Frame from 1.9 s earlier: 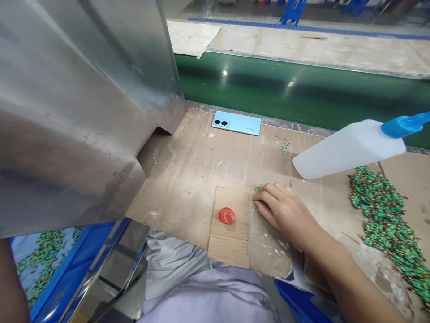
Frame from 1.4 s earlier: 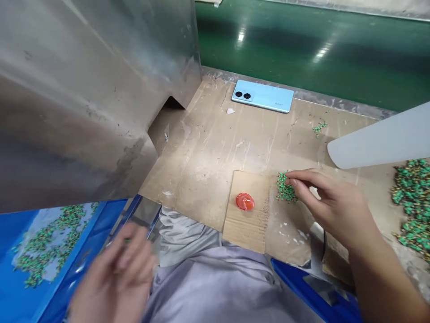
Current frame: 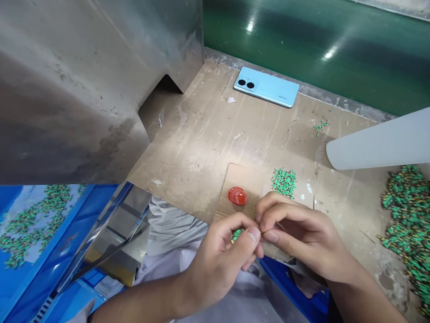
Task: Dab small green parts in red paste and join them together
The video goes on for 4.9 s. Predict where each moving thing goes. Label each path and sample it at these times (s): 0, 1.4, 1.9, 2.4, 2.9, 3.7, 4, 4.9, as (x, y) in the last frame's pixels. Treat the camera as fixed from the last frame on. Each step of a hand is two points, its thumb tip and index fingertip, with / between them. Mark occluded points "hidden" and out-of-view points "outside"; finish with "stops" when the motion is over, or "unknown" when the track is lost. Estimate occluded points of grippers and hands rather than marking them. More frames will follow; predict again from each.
handful of green and gold parts: (236, 236) (225, 230) (217, 230) (210, 229) (208, 228) (206, 225) (210, 223) (219, 224)
tiny green part: hidden (248, 196) (246, 196) (247, 195) (246, 196) (257, 194) (258, 207) (249, 227)
green and gold body piece: hidden hidden hidden hidden (225, 228) (224, 226) (232, 223) (247, 230)
left hand: (260, 227)/(258, 249) (230, 222)/(240, 227) (229, 223)/(235, 230) (235, 229)/(238, 234) (233, 228)/(235, 228) (229, 223)/(230, 226) (238, 222)/(236, 220) (252, 237)/(244, 226)
right hand: (263, 231)/(265, 239) (254, 196)/(251, 199) (251, 197)/(249, 199) (251, 196)/(248, 199) (251, 197)/(250, 199) (260, 193)/(259, 198) (258, 204)/(261, 217) (250, 225)/(253, 234)

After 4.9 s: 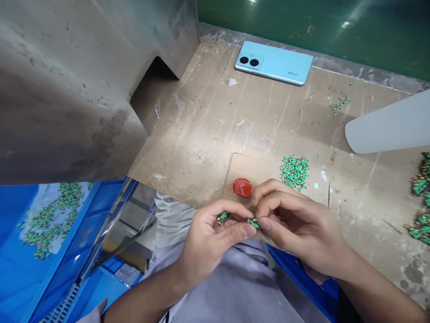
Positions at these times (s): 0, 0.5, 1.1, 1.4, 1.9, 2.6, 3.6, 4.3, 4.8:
handful of green and gold parts: (222, 218) (221, 217) (221, 222) (220, 221) (221, 225) (223, 228) (222, 218) (226, 221) (232, 221)
tiny green part: (255, 221) (253, 221) (254, 226) (252, 229) hidden hidden (263, 184) (270, 183) (288, 199)
green and gold body piece: (253, 223) (252, 224) (254, 232) (252, 233) (254, 237) (257, 242) (252, 230) (254, 231) (268, 231)
left hand: (259, 231)/(250, 219) (259, 232)/(247, 221) (267, 238)/(252, 230) (260, 242)/(247, 229) (267, 250)/(252, 235) (273, 260)/(250, 244) (255, 233)/(241, 227) (258, 235)/(246, 229) (269, 233)/(260, 230)
right hand: (256, 218)/(260, 228) (254, 218)/(256, 228) (258, 224)/(258, 235) (258, 241)/(253, 234) (260, 237)/(257, 238) (259, 236)/(266, 249) (270, 183)/(268, 186) (278, 182)/(276, 188) (293, 199)/(294, 209)

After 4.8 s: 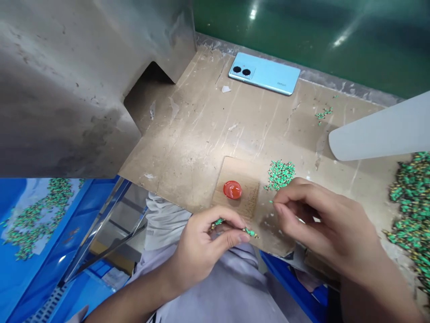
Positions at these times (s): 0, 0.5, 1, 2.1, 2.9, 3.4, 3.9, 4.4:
handful of green and gold parts: (217, 223) (225, 222) (222, 225) (234, 215) (236, 216) (230, 217) (223, 220) (222, 221)
tiny green part: (271, 202) (262, 228) (257, 231) hidden hidden hidden hidden hidden
green and gold body piece: (251, 233) (262, 235) (258, 235) (261, 233) (266, 237) (259, 239) (256, 238) (255, 239)
left hand: (251, 235)/(244, 232) (269, 242)/(256, 231) (267, 246)/(262, 234) (263, 228)/(255, 228) (268, 235)/(262, 232) (262, 234)/(253, 235) (256, 237)/(255, 237) (253, 243)/(252, 239)
right hand: (275, 202)/(276, 212) (267, 226)/(274, 239) (264, 228)/(267, 243) (266, 232)/(264, 242) (275, 235)/(278, 246) (262, 232)/(263, 244) (258, 236)/(259, 245) (262, 238)/(257, 247)

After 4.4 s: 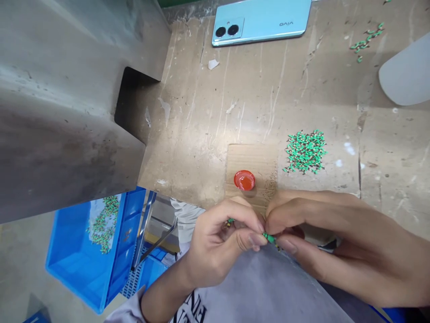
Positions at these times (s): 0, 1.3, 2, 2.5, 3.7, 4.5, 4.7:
handful of green and gold parts: (230, 222) (225, 229) (224, 232) (222, 231) (223, 230) (223, 224) (225, 225)
green and gold body piece: (270, 239) (255, 230) (254, 232) (253, 234) (256, 231) (254, 225) (255, 224)
left hand: (270, 243)/(266, 240) (254, 238)/(255, 228) (252, 234)/(251, 235) (252, 238)/(247, 239) (252, 233)/(253, 234) (259, 228)/(246, 230) (256, 220)/(246, 228)
right hand: (280, 237)/(273, 249) (288, 242)/(260, 246) (269, 235)/(259, 242) (263, 240)/(260, 250) (266, 241)/(267, 252) (285, 253)/(256, 257) unknown

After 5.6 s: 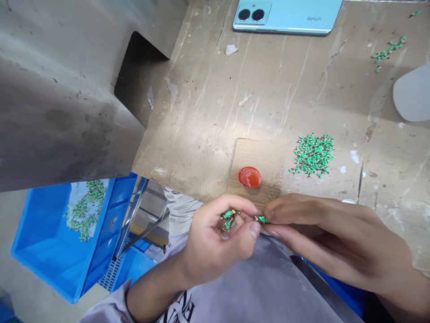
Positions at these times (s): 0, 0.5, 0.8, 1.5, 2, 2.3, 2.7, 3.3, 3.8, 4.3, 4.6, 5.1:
handful of green and gold parts: (228, 220) (229, 225) (230, 224) (215, 240) (217, 246) (238, 236) (256, 234) (263, 221) (246, 225) (230, 231) (232, 227) (236, 215)
green and gold body piece: (261, 219) (264, 233) (264, 235) hidden hidden hidden hidden hidden hidden hidden hidden hidden
tiny green part: hidden hidden hidden hidden hidden hidden (311, 170) (280, 221) (271, 219) (264, 216) (265, 211) (259, 178)
left hand: (263, 222)/(258, 219) (283, 260)/(260, 234) (279, 256)/(256, 236) (237, 213)/(251, 221) (217, 224)/(225, 247) (239, 217)/(244, 237) (259, 221)/(263, 237) (273, 227)/(279, 225) (263, 224)/(270, 220) (258, 218)/(261, 220) (262, 216)/(260, 213) (246, 217)/(253, 209)
right hand: (273, 231)/(270, 234) (272, 241)/(269, 246) (270, 240)/(270, 247) outside (296, 169)/(292, 173) (300, 172)/(301, 178) (325, 175)/(319, 171) (278, 223)/(303, 220) (267, 219)/(280, 216) (266, 217)/(267, 225) (267, 211)/(269, 221) (267, 179)/(263, 186)

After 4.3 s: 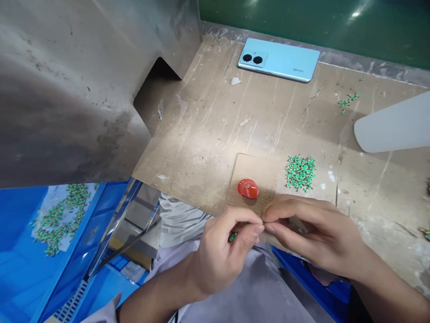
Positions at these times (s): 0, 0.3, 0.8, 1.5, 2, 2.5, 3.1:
handful of green and gold parts: (232, 237) (234, 234) (239, 222) (209, 234) (241, 227) (246, 227) (216, 228)
tiny green part: (263, 223) (264, 219) (258, 190) (257, 190) (268, 180) (273, 180) (276, 211)
left hand: (259, 225)/(260, 227) (262, 223)/(259, 221) (249, 223)/(254, 217) (248, 230)/(248, 221) (245, 232)/(249, 229) (247, 232)/(249, 231) (259, 230)/(256, 230)
right hand: (265, 224)/(267, 231) (265, 219)/(268, 227) (265, 191)/(261, 197) (260, 191)/(260, 197) (273, 183)/(272, 186) (278, 183)/(278, 187) (278, 209)/(281, 219)

